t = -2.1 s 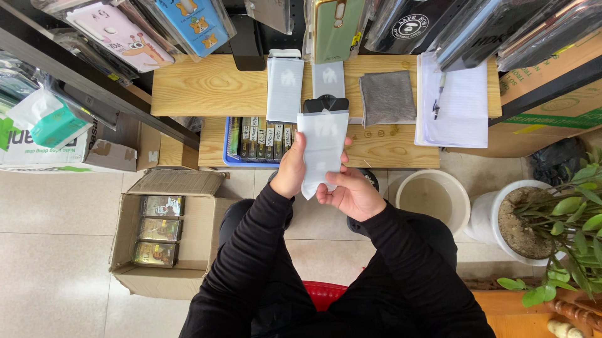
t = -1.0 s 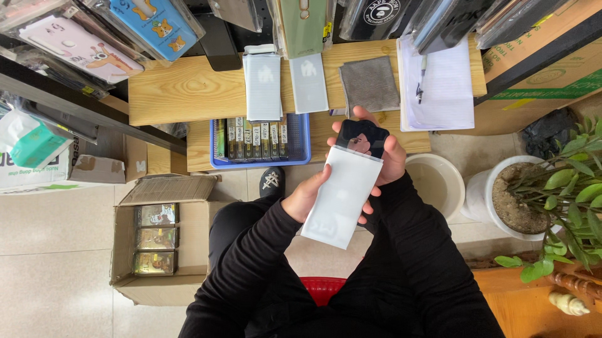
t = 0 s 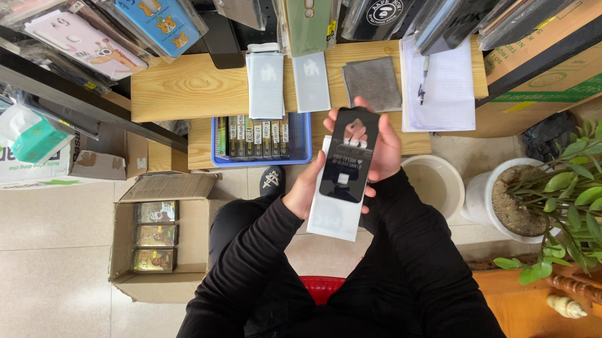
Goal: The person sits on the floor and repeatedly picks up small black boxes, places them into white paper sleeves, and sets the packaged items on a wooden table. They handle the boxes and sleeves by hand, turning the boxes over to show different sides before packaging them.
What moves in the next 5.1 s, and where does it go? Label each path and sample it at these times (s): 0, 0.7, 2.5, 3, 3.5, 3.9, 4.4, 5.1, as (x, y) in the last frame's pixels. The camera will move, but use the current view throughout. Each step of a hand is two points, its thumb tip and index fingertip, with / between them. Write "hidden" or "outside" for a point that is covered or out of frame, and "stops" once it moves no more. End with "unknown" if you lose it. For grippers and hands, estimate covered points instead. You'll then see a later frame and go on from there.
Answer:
black screen protector with gorilla logo: (350, 154) (325, 164) (285, 142) (294, 149) (297, 151) (292, 155) (305, 158) (292, 147)
white paper sleeve: (337, 205) (318, 188) (283, 169) (291, 175) (293, 177) (289, 180) (291, 174) (278, 169)
left hand: (321, 151)/(372, 170) (301, 140)/(348, 156) (258, 128)/(298, 124) (266, 128)/(307, 123) (270, 130)/(312, 126) (264, 137)/(306, 131) (283, 131)/(321, 132) (264, 124)/(300, 125)
right hand: (381, 117)/(360, 100) (349, 153)/(346, 110) unknown

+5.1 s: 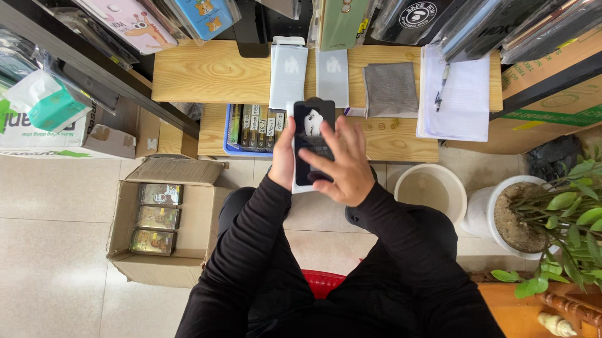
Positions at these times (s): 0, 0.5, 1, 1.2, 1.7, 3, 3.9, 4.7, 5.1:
black screen protector with gorilla logo: (314, 140) (296, 128) (328, 152) (334, 159) (308, 132) (339, 164) (335, 154) (315, 137) (297, 129)
white paper sleeve: (298, 160) (283, 151) (312, 165) (319, 169) (291, 152) (322, 178) (318, 171) (311, 161) (298, 152)
left hand: (290, 114)/(324, 119) (269, 106)/(314, 107) (308, 125)/(338, 130) (322, 132)/(348, 139) (285, 106)/(329, 112) (328, 136)/(350, 141) (317, 132)/(347, 135) (290, 114)/(330, 112) (270, 111)/(316, 107)
right hand: (316, 194)/(299, 158) (304, 213)/(287, 181) (343, 171)/(327, 135) (357, 161)/(345, 122) (310, 218)/(290, 183) (358, 165)/(352, 121) (356, 154)/(360, 111) (349, 165)/(335, 130) (341, 178)/(322, 145)

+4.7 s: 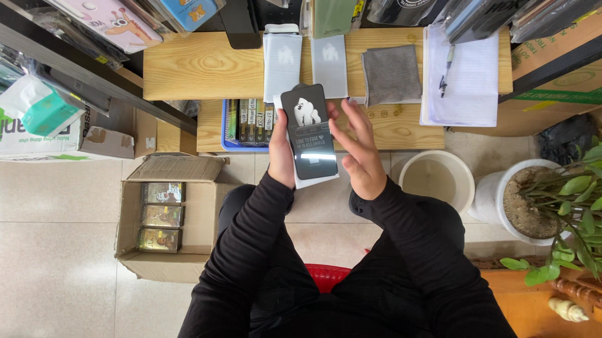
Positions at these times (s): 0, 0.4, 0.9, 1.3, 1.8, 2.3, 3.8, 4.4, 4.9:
black screen protector with gorilla logo: (309, 131) (292, 123) (282, 117) (297, 122) (294, 122) (288, 121) (338, 144) (343, 146) (369, 140)
white paper sleeve: (307, 158) (294, 147) (287, 140) (300, 149) (298, 151) (292, 149) (326, 149) (333, 138) (315, 145)
left hand: (282, 109)/(325, 104) (261, 106)/(311, 99) (250, 104)/(284, 90) (266, 107)/(309, 98) (255, 104)/(307, 94) (253, 103)/(297, 93) (346, 156)/(332, 101) (365, 172)/(338, 102) (337, 136)/(318, 107)
right hand: (346, 162)/(330, 124) (338, 176)/(317, 142) (340, 183)/(319, 149) (314, 204)/(299, 168) (327, 195)/(311, 161) (332, 189)/(322, 151) (352, 168)/(330, 142) (369, 133)/(362, 100) (399, 117)/(376, 92)

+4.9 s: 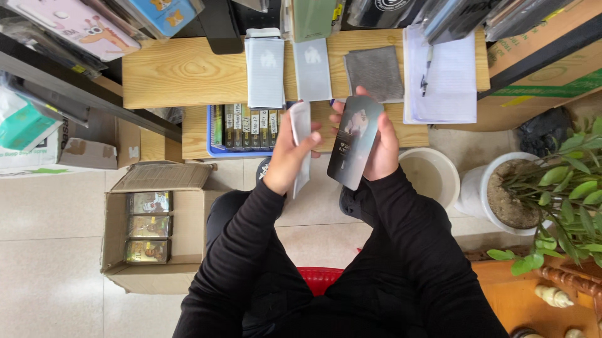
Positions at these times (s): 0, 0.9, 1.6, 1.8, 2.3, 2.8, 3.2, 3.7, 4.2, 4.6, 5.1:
black screen protector with gorilla logo: (355, 142) (359, 145) (357, 139) (355, 138) (358, 139) (365, 145) (360, 147) (361, 143) (365, 135) (372, 138) (359, 148)
white paper sleeve: (301, 148) (300, 147) (302, 147) (303, 147) (303, 149) (304, 149) (307, 149) (316, 144) (316, 132) (318, 129) (324, 139)
left hand: (322, 139)/(303, 111) (308, 130)/(309, 122) (311, 130)/(309, 120) (312, 130)/(309, 120) (314, 132)/(310, 119) (314, 133)/(311, 122) (314, 131)/(319, 121) (313, 133)/(317, 146) (314, 133)/(313, 140) (314, 135)/(317, 137) (321, 144)/(326, 139)
right hand: (382, 118)/(359, 95) (392, 120)/(351, 101) (381, 119)/(359, 97) (373, 123)/(360, 99) (391, 116)/(363, 95) (396, 115)/(368, 98) (392, 119)/(358, 102) (389, 116)/(353, 99) (398, 107)/(377, 89) (398, 114)/(386, 93) (377, 137)/(371, 98)

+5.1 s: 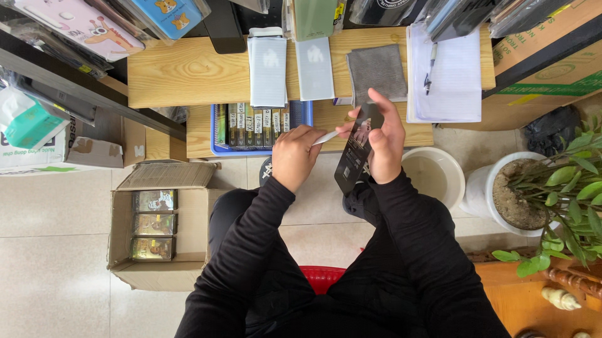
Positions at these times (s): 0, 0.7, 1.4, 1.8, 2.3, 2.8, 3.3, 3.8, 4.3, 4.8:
black screen protector with gorilla logo: (358, 147) (392, 123) (390, 117) (388, 119) (380, 121) (377, 123) (372, 126) (367, 127) stops
white paper sleeve: (325, 138) (329, 135) (323, 137) (320, 159) (319, 145) (318, 148) (318, 151) (320, 152) (325, 152) (329, 151)
left hand: (321, 143)/(326, 139) (326, 142)/(325, 142) (321, 142)/(322, 131) (322, 136)/(327, 135) (330, 145)/(335, 141) (330, 148)/(335, 144) (329, 154)/(335, 147) (328, 152)/(335, 146) (338, 157)/(341, 144) (339, 156)/(339, 140)
right hand: (375, 136)/(371, 97) (440, 103)/(412, 85) (445, 99)/(417, 91) (441, 97)/(414, 91) (426, 100)/(409, 94) (421, 101)/(402, 97) (412, 102)/(391, 100) (404, 104)/(406, 100) (384, 110)/(407, 98) (386, 105)/(410, 95)

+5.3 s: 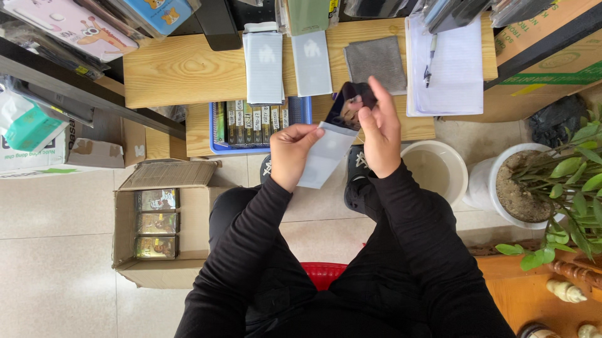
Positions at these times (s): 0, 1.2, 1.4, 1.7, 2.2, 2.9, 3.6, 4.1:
white paper sleeve: (325, 155) (328, 155) (319, 141) (308, 114) (325, 119) (320, 114) (310, 114) (324, 118)
left hand: (323, 135)/(321, 131) (338, 148)/(334, 137) (318, 134)/(309, 123) (286, 114)/(271, 107) (321, 129)/(293, 110) (300, 117)/(294, 111) (282, 114)/(264, 90) (319, 128)/(293, 119)
right hand: (365, 112)/(374, 84) (339, 126)/(339, 122) (333, 132)/(334, 125) (332, 130)/(338, 129) (325, 127)/(356, 121) (344, 119)/(354, 115) (331, 131)/(344, 103) (325, 129)/(352, 121)

